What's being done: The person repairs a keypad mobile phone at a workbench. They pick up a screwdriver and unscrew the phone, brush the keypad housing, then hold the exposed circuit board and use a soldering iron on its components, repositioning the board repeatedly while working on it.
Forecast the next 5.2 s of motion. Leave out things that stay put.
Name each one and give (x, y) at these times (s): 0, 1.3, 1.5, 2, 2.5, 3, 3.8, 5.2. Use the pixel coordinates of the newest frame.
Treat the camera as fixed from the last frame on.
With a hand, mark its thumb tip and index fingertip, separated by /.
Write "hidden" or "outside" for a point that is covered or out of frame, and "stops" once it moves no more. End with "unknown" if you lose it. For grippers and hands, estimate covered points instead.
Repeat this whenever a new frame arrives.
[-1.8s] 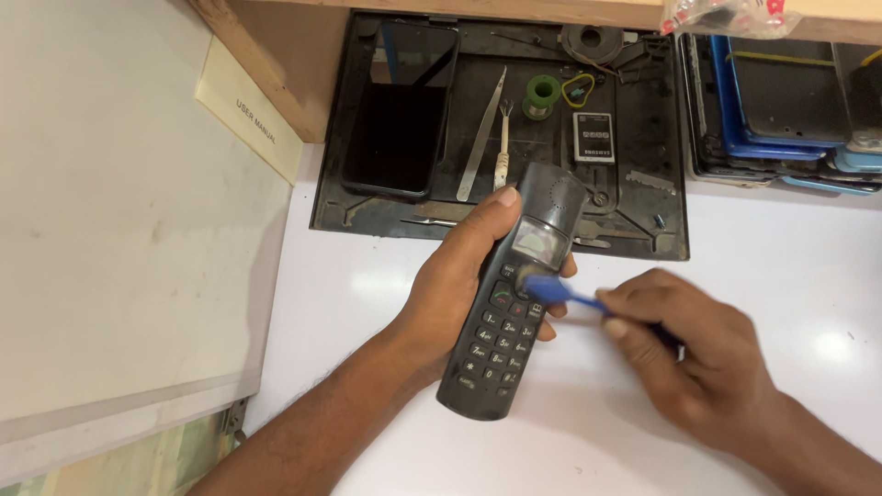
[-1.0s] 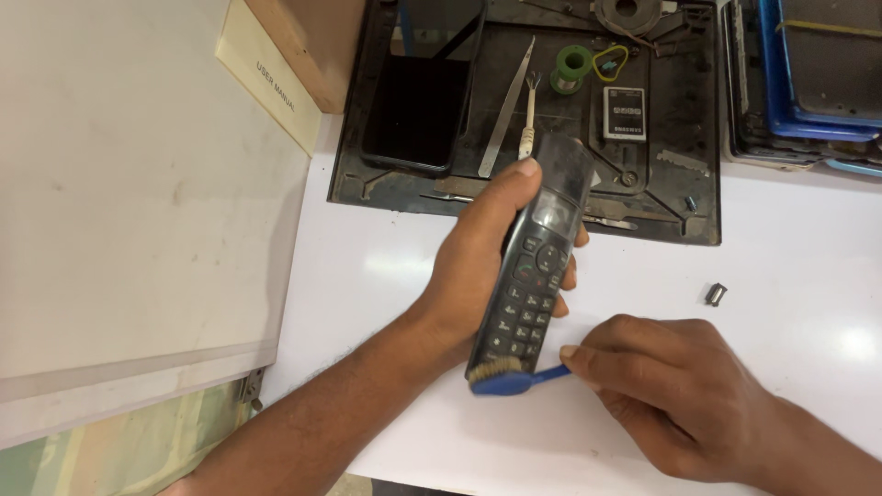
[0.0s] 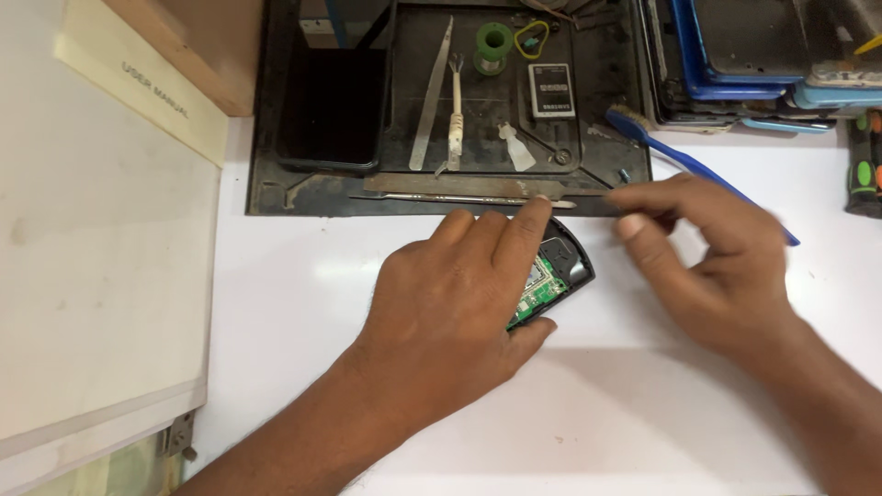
black phone keypad housing: (558, 262) (582, 300) (575, 310) (568, 296) (540, 271) (585, 247) (556, 238) (556, 238)
green phone circuit board: (535, 287) (533, 302) (525, 291) (500, 263) (468, 231) (501, 240) (526, 192) (614, 310)
left hand: (540, 335)/(530, 202) (529, 339)/(530, 270) (537, 330)/(522, 251) (543, 305)/(523, 216) (440, 179)/(497, 179) (468, 184)/(522, 194) (461, 176)/(480, 179) (634, 359)/(662, 353)
right hand: (632, 223)/(623, 198) (593, 270)/(591, 262) (606, 298)/(577, 213) (583, 334)/(559, 226) (608, 293)/(582, 198) (580, 323)/(581, 230) (625, 251)/(614, 214) (745, 385)/(701, 308)

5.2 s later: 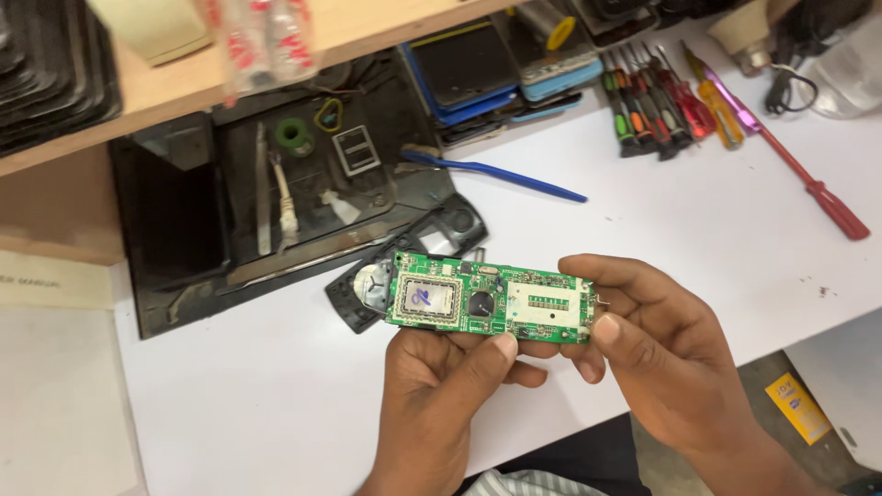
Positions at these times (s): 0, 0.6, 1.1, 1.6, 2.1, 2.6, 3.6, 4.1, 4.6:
green phone circuit board: (489, 299) (554, 316) (582, 316) (604, 331) (566, 333) (554, 332) (330, 366) hidden hidden
blue and yellow soldering iron: hidden hidden hidden outside outside outside (804, 333) (696, 373) (630, 353)
left hand: (505, 336)/(533, 322) (590, 370)/(593, 338) (592, 354)/(597, 327) (628, 365)/(628, 339) (590, 366)/(589, 341) (579, 364)/(581, 347) (380, 379)/(364, 360) unknown
right hand: (607, 323)/(569, 268) (662, 383)/(659, 310) (714, 402)/(698, 328) outside outside outside (857, 363)/(806, 330) (748, 385)/(709, 326) (669, 370)/(648, 324)

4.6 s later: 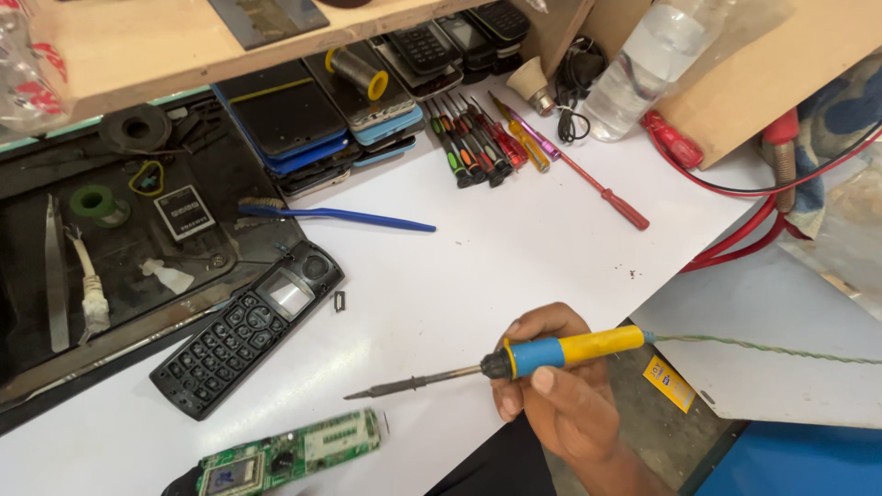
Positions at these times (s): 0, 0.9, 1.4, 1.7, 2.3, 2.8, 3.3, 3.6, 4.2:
green phone circuit board: hidden (293, 453) (322, 401) (363, 388) (356, 392) (378, 380) (384, 375) stops
blue and yellow soldering iron: (502, 364) (496, 358) (523, 339) (563, 337) (557, 358) (549, 368) (553, 371) stops
right hand: (546, 374)/(522, 336) (528, 367)/(508, 323) (565, 339)/(546, 317) (603, 328)/(587, 327) (601, 346)/(587, 328) (596, 359)/(575, 327) (597, 360)/(578, 333) (597, 362)/(578, 332) (602, 365)/(583, 338)

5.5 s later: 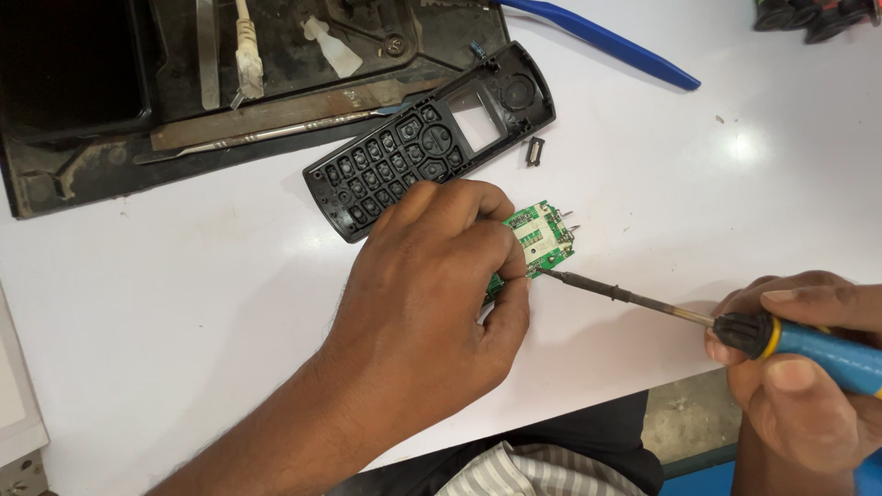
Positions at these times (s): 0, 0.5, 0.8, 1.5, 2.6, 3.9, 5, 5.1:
blue and yellow soldering iron: (746, 333) (742, 343) (740, 349) (754, 339) (811, 303) (761, 359) stops
left hand: (512, 285)/(503, 281) (515, 284)/(504, 278) (514, 280)/(504, 274) (512, 282)/(506, 276) (515, 263)/(508, 254) (510, 301)/(491, 244) (510, 298)/(491, 252) (510, 298)/(491, 252)
right hand: (785, 343)/(786, 299) (782, 355)/(784, 302) (774, 359)/(775, 307) (795, 348)/(781, 306) (846, 334)/(821, 295) (799, 373)/(801, 330) stops

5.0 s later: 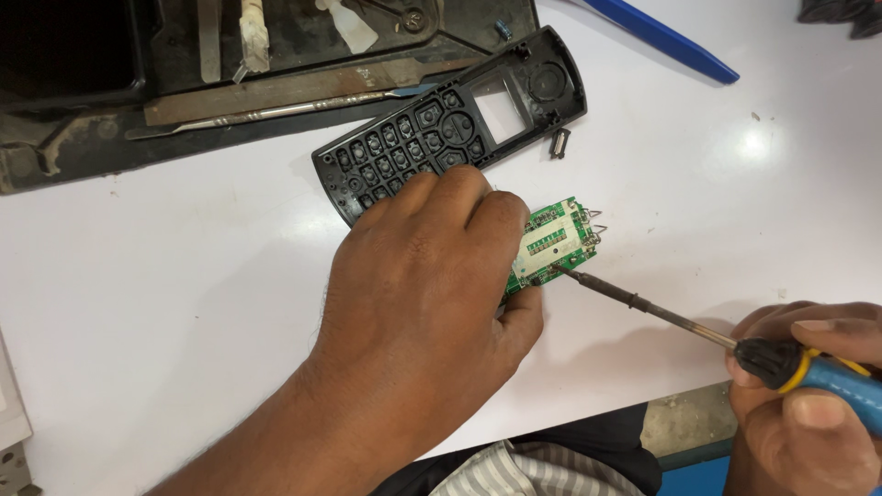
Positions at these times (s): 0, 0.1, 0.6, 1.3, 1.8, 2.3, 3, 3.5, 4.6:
green phone circuit board: (531, 249) (530, 249) (529, 250) (528, 250) (528, 249) (506, 260) (518, 255) (518, 250) (526, 243)
blue and yellow soldering iron: (770, 362) (772, 363) (772, 364) (772, 361) (770, 361) (808, 350) (773, 374) (762, 380) (755, 370)
left hand: (519, 295)/(502, 246) (519, 295)/(503, 246) (521, 294)/(505, 244) (520, 295)/(504, 243) (519, 295)/(501, 247) (516, 299)/(494, 214) (503, 303)/(483, 252) (508, 295)/(491, 243) (524, 289)/(505, 226)
right hand: (806, 378)/(808, 342) (805, 375)/(808, 342) (812, 381)/(811, 342) (806, 376)/(811, 325) (810, 376)/(806, 340) (854, 371)/(827, 337) (759, 379)/(808, 335) (781, 387)/(808, 335) (787, 388)/(795, 347)

